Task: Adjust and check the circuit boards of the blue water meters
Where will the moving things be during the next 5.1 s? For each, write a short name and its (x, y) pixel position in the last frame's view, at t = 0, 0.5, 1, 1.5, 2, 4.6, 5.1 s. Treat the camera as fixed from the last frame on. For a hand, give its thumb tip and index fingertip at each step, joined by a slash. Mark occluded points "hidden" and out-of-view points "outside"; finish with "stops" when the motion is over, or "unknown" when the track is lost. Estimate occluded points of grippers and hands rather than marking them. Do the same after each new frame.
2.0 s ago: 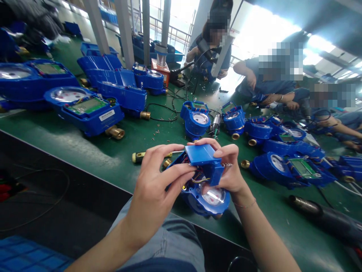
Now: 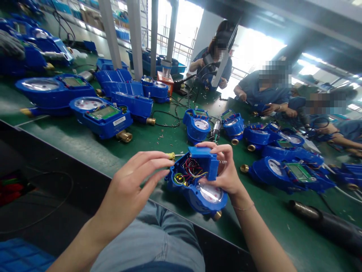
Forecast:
blue water meter: (199, 187) (201, 187) (187, 177) (141, 164) (119, 156) (121, 158) (121, 150)
LCD circuit board in blue holder: (205, 159) (204, 159) (198, 154) (148, 136) (119, 128) (121, 127) (126, 127)
yellow and black screwdriver: (168, 156) (168, 156) (163, 155) (53, 172) (42, 216) outside outside
left hand: (166, 170)/(174, 165) (186, 163)/(188, 169) (158, 157)/(162, 149) (65, 181)/(72, 169) (54, 226)/(54, 204) (7, 235)/(33, 207) unknown
right hand: (199, 185)/(213, 153) (198, 181)/(210, 151) (192, 164)/(203, 145) (141, 148)/(152, 126) (119, 141)/(123, 116) (114, 137)/(125, 115) (117, 134)/(130, 114)

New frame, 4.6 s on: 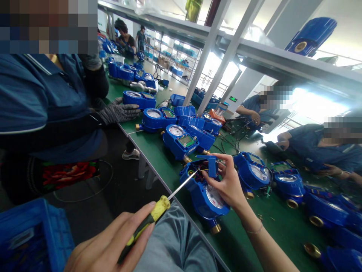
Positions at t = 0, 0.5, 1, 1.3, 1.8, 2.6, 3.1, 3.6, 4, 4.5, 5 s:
blue water meter: (205, 193) (202, 183) (200, 184) (201, 185) (208, 190) (208, 192) (209, 193) (208, 192) stops
yellow and black screwdriver: (154, 215) (137, 205) (121, 196) (152, 187) (179, 168) (175, 160) stops

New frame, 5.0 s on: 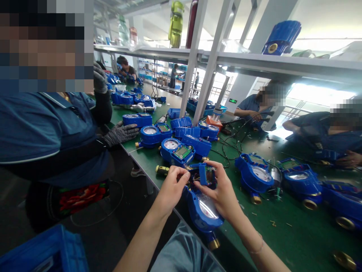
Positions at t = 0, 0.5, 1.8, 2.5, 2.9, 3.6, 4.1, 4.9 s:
blue water meter: (202, 203) (202, 204) (203, 203) (205, 202) (223, 208) (228, 211) (222, 211) (223, 211)
LCD circuit board in blue holder: (205, 174) (205, 174) (204, 175) (204, 175) (210, 177) (217, 179) (213, 177) (213, 176)
left hand: (189, 170)/(189, 176) (189, 171)/(189, 176) (195, 172)/(191, 178) (191, 167)/(191, 178) (196, 183)/(199, 180) (207, 186)/(208, 188) stops
right hand: (195, 180)/(205, 163) (196, 181)/(205, 163) (198, 179)/(205, 163) (200, 182)/(206, 165) (212, 192)/(212, 168) (217, 194)/(219, 169) (217, 190)/(214, 187) (212, 187)/(213, 192)

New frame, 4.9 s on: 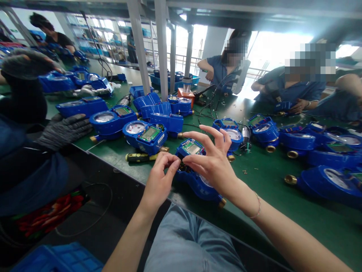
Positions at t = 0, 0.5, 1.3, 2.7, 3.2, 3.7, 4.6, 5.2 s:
blue water meter: (198, 178) (197, 178) (201, 175) (219, 179) stops
left hand: (178, 160)/(180, 163) (177, 159)/(179, 163) (173, 158)/(171, 153) (230, 215)/(212, 233) (228, 208)/(212, 227) (231, 206)/(214, 225) (233, 204)/(216, 226) (233, 204)/(216, 224)
right hand: (184, 160)/(186, 164) (183, 159)/(187, 163) (214, 170)/(218, 148) (216, 196)/(228, 166) stops

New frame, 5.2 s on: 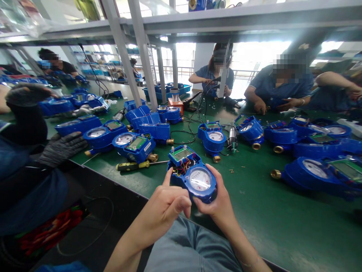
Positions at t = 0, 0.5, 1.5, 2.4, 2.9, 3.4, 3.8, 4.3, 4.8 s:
blue water meter: (193, 177) (194, 179) (199, 181) (199, 182) (200, 182) (200, 182) (198, 184) (199, 181) (203, 183)
LCD circuit board in blue holder: (181, 155) (181, 155) (192, 164) (191, 164) (191, 165) (181, 165) (172, 165) (164, 168) (174, 169)
left hand: (191, 196)/(186, 218) (166, 162)/(161, 157) (194, 172)/(186, 148) (193, 172)/(185, 148) (193, 172)/(186, 148) (188, 171)/(183, 148) (186, 171)/(174, 150) (181, 164)/(171, 151) (189, 168)/(176, 154)
right hand: (195, 195)/(207, 166) (198, 197)/(207, 165) (195, 171)/(195, 145) (191, 173)/(195, 147) (192, 173)/(197, 148) (190, 174)/(196, 146) (188, 178)/(184, 170) (191, 182)/(197, 178) (192, 164)/(190, 152)

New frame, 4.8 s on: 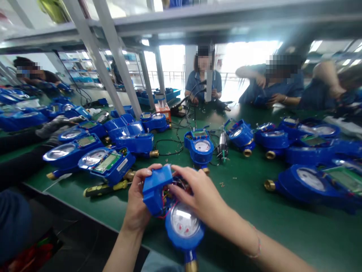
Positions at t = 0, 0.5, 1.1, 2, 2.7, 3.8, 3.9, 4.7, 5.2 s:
blue water meter: (182, 213) (182, 208) (183, 208) (182, 208) (183, 209) (185, 207) (181, 211) (182, 205) (182, 206)
LCD circuit board in blue holder: (157, 188) (165, 184) (164, 181) (167, 176) (166, 173) (169, 171) (167, 173) (177, 181) (177, 182)
left hand: (164, 196)/(149, 176) (173, 192)/(158, 172) (172, 192)/(159, 166) (171, 187)/(159, 163) (172, 184)/(159, 163) (169, 180)/(159, 162) (170, 179)/(160, 162) (173, 188)/(166, 167) (171, 193)/(165, 167)
right hand: (168, 189)/(167, 172) (175, 184)/(179, 190) (174, 194)/(173, 178) (190, 181)/(189, 180) (195, 169)/(195, 174) (192, 167)/(192, 171) (189, 170)/(188, 168) (174, 198)/(169, 182) (174, 191)/(169, 183)

